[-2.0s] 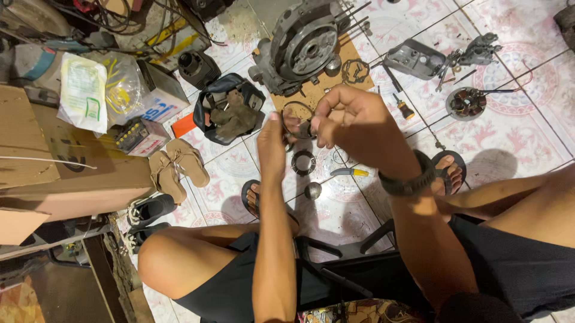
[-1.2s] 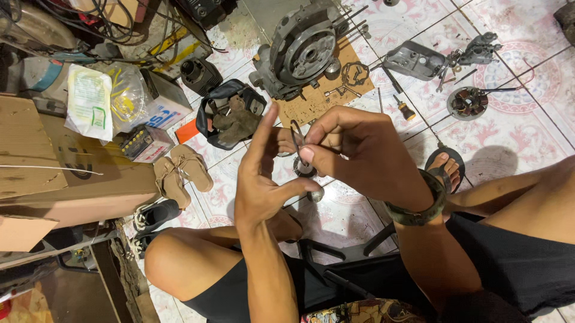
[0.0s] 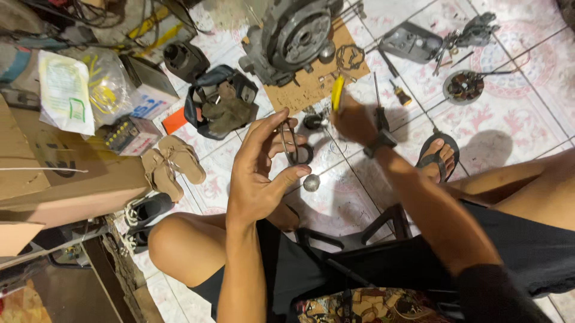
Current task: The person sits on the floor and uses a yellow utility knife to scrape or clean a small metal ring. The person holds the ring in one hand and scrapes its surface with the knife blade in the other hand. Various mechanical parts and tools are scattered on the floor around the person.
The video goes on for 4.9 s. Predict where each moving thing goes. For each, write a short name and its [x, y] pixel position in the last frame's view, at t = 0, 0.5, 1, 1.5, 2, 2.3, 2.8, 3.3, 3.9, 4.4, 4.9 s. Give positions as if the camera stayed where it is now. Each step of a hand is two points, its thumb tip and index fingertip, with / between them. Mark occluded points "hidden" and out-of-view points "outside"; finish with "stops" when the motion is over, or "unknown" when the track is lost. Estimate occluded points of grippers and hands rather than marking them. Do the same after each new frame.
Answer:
thin metal ring: [288, 144] [306, 132] [320, 130] [325, 136] [330, 143] [329, 143] [327, 144] [326, 148] [325, 155] [323, 157] [319, 156]
yellow utility knife: [338, 93] [442, 88] [414, 116] [401, 132] [404, 135] [402, 137] [400, 151] [399, 160] [403, 166] [406, 172] [406, 177]
left hand: [307, 168]/[284, 114] [326, 169]/[297, 102] [338, 163]/[313, 102] [341, 167]/[320, 110] [344, 173]/[321, 115] [343, 174]/[320, 116] [342, 175]/[319, 116] [341, 181]/[318, 119] [338, 187]/[317, 123] [337, 191]/[318, 126] [330, 187]/[315, 128]
right hand: [337, 105]/[337, 106] [376, 98]/[384, 78] [359, 127]/[356, 105] [344, 136]/[344, 111] [343, 132]/[349, 116] [341, 137]/[346, 118] [340, 143]/[347, 129] [341, 147]/[345, 132] [344, 153]/[349, 135] [344, 153]/[352, 139] [350, 157]/[363, 140]

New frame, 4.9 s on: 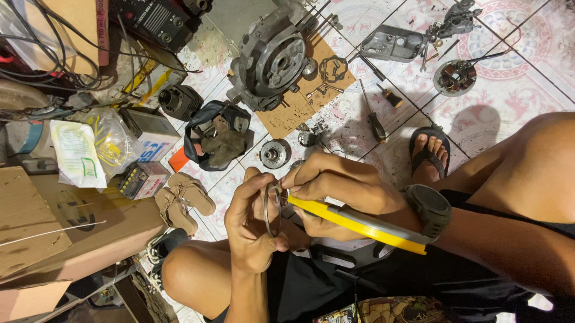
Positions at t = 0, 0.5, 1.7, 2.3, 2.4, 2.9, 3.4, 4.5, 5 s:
thin metal ring: [272, 210] [276, 210] [277, 213] [278, 213] [276, 216] [276, 218] [277, 220] [279, 225] [284, 229]
yellow utility knife: [357, 223] [360, 223] [362, 228] [361, 231] [360, 234] [361, 235] [359, 229] [358, 228] [354, 230]
left hand: [282, 243]/[269, 179] [287, 245]/[271, 179] [289, 248]/[273, 181] [287, 249]/[271, 182] [288, 251]/[273, 184] [290, 255]/[270, 188] [290, 250]/[268, 191] [288, 244]/[272, 198] [296, 245]/[276, 202]
right hand: [297, 211]/[302, 197] [301, 205]/[305, 193] [304, 207]/[304, 197] [302, 208]/[303, 201] [302, 221]/[298, 210] [301, 230]/[304, 211] [300, 217]/[302, 209] [300, 225]/[298, 206] [295, 232]/[290, 213]

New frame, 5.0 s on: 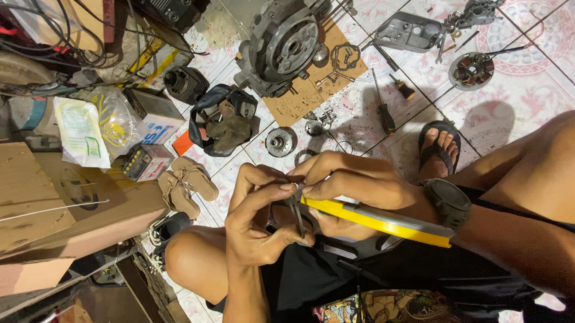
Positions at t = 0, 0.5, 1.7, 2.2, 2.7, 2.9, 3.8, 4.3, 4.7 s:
left hand: [309, 233]/[291, 188] [301, 231]/[289, 192] [292, 233]/[285, 199] [308, 238]/[289, 192] [306, 231]/[284, 194] [306, 242]/[282, 195] [307, 238]/[285, 191] [310, 233]/[287, 185] [302, 233]/[286, 188]
right hand: [313, 219]/[308, 199] [312, 213]/[307, 197] [308, 220]/[308, 201] [310, 208]/[306, 191] [305, 214]/[304, 196] [312, 216]/[311, 201] [314, 215]/[315, 197] [315, 211]/[313, 195] [315, 207]/[313, 196]

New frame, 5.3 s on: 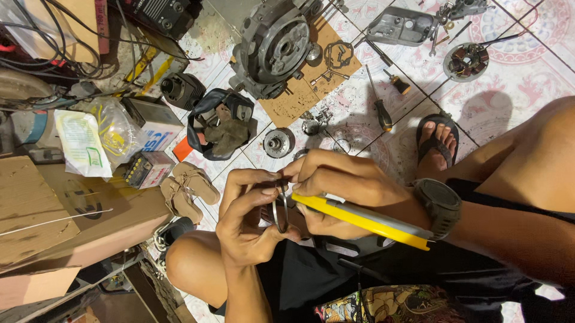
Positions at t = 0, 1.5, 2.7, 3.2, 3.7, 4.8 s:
thin metal ring: [280, 210] [280, 212] [278, 196] [279, 197] [280, 198] [286, 198]
yellow utility knife: [360, 219] [359, 225] [361, 191] [362, 209] [365, 209] [358, 195]
left hand: [294, 231]/[272, 192] [292, 225]/[270, 200] [290, 227]/[268, 168] [291, 231]/[267, 170] [293, 232]/[269, 172] [311, 224]/[273, 170]
right hand: [300, 215]/[302, 196] [298, 228]/[298, 202] [304, 183]/[300, 169] [307, 196]/[298, 184] [309, 196]/[302, 185] [296, 191]/[296, 186]

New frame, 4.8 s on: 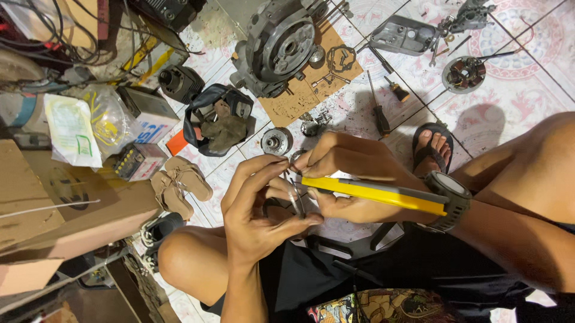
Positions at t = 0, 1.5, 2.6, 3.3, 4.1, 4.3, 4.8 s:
thin metal ring: [296, 194] [287, 209] [288, 213] stops
yellow utility knife: [373, 193] [367, 211] [368, 213] [370, 215] stops
left hand: [320, 222]/[284, 164] [308, 233]/[278, 174] [313, 236]/[279, 181] stops
right hand: [309, 186]/[310, 181] [307, 210]/[297, 190] [308, 207]/[297, 192] [313, 214]/[302, 196] stops

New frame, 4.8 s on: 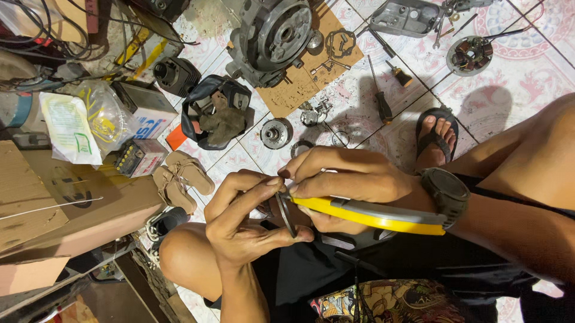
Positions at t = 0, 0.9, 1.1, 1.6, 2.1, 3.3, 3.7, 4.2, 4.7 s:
yellow utility knife: [369, 214] [359, 189] [352, 187] [357, 204] [367, 218] [368, 214] [367, 214] [367, 209] [368, 206]
left hand: [307, 233]/[273, 181] [306, 226]/[276, 176] [302, 227]/[272, 174] [302, 225]/[277, 186] [294, 224]/[278, 192] [292, 227]/[284, 194] [294, 224]/[282, 196] [293, 220]/[283, 195] [286, 219]/[284, 195]
right hand: [307, 215]/[295, 194] [295, 198]/[290, 188] [288, 196]/[287, 185] [293, 209]/[291, 193] [305, 223]/[295, 199] [301, 217]/[298, 198] [304, 217]/[296, 201] [296, 207]/[294, 200] [303, 221]/[300, 190]

